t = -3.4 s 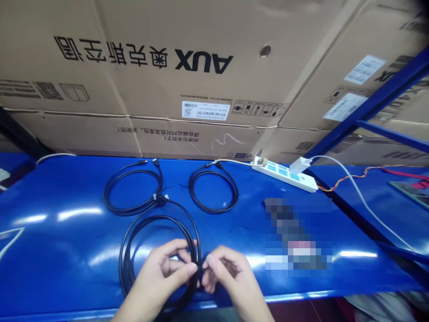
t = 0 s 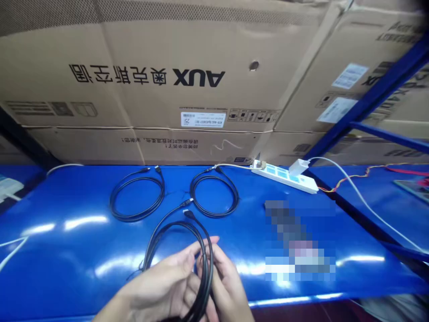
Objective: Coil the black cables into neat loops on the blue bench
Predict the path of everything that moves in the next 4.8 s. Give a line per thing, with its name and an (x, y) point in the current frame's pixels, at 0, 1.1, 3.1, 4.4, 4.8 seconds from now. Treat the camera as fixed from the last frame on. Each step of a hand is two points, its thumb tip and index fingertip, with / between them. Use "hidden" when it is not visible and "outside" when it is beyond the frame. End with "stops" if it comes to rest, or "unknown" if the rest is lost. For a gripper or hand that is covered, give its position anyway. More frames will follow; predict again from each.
large coiled black cable: (178, 266) (160, 259) (155, 264) stops
left hand: (202, 253)/(216, 242) (202, 257)/(195, 272) (197, 261)/(190, 268) (197, 263)/(193, 273) (197, 260)/(194, 270)
right hand: (205, 256)/(192, 248) (203, 248)/(204, 241) (199, 271)/(193, 271) (195, 267)/(198, 247) (197, 272)/(194, 262)

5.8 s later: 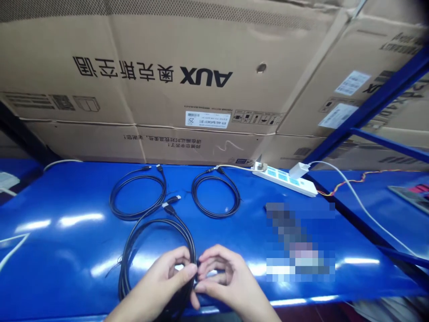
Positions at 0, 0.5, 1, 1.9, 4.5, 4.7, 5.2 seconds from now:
large coiled black cable: (158, 265) (157, 265) (156, 263) (162, 269) (185, 278) (193, 270) (186, 262)
left hand: (200, 265)/(193, 276) (199, 264)/(193, 274) (197, 261)/(190, 269) (183, 276)/(194, 264) unknown
right hand: (192, 293)/(198, 263) (200, 270)/(194, 272) (195, 271)/(190, 274) (189, 259)/(191, 241) outside/(210, 233) outside/(231, 222) (230, 303)/(222, 228)

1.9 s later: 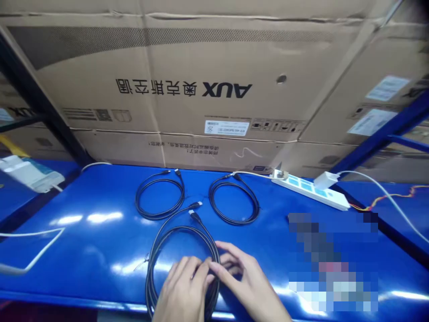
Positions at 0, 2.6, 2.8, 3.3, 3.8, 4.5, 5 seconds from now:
large coiled black cable: (182, 270) (206, 281) (213, 274) (206, 266) (202, 267) (203, 267) (206, 268)
right hand: (210, 262)/(210, 245) outside/(231, 239) outside/(252, 229) (254, 312)/(242, 235) (251, 271)/(239, 248) (256, 269)/(242, 252) (253, 279)/(241, 267)

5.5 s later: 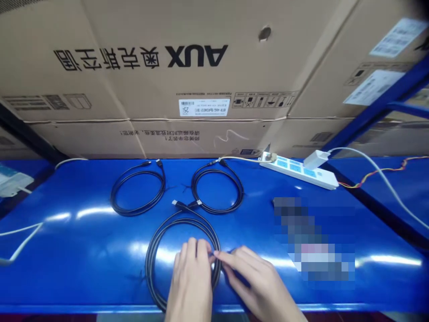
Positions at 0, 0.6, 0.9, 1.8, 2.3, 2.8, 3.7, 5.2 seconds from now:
large coiled black cable: (183, 263) (182, 261) (182, 261) (180, 260) (180, 261) (184, 258) (179, 255) (174, 252)
left hand: (201, 255)/(210, 259) (193, 257)/(203, 251) (196, 253)/(206, 255) (197, 253)/(202, 254) (202, 252)/(211, 263) (215, 245)/(215, 256) (210, 246)/(216, 240) (208, 243)/(215, 240)
right hand: (229, 265)/(212, 255) (229, 265)/(211, 256) (228, 263)/(211, 251) (224, 267)/(211, 262) (225, 259)/(219, 268) (231, 252)/(226, 262) (238, 251)/(227, 261) (231, 253)/(221, 259)

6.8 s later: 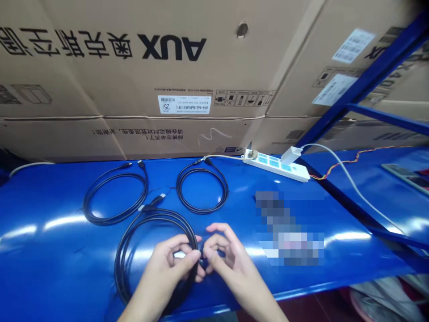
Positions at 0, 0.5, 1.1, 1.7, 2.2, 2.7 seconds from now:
left hand: (206, 248)/(205, 243) (205, 249)/(202, 251) (202, 257)/(205, 242) (204, 255)/(199, 240) (199, 255)/(194, 236) (200, 260)/(191, 240)
right hand: (206, 246)/(205, 233) (195, 264)/(200, 243) (201, 254)/(208, 245) (200, 258)/(206, 255) (200, 262)/(205, 252) (197, 264)/(198, 259)

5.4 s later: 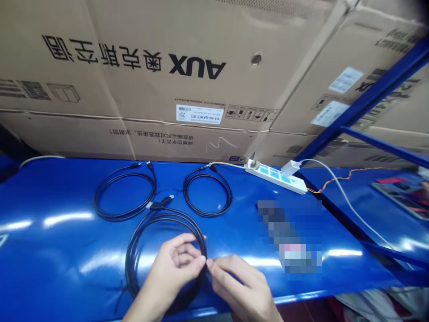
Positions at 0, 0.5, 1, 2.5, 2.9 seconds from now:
large coiled black cable: (166, 259) (165, 258) (166, 260) (170, 258) (181, 254)
left hand: (211, 261)/(198, 241) (211, 260)/(199, 241) (209, 264)/(198, 246) (211, 262)/(214, 247) unknown
right hand: (212, 269)/(199, 269) (204, 257)/(203, 273) (205, 269)/(207, 273) (213, 255)/(205, 233) (217, 261)/(212, 247)

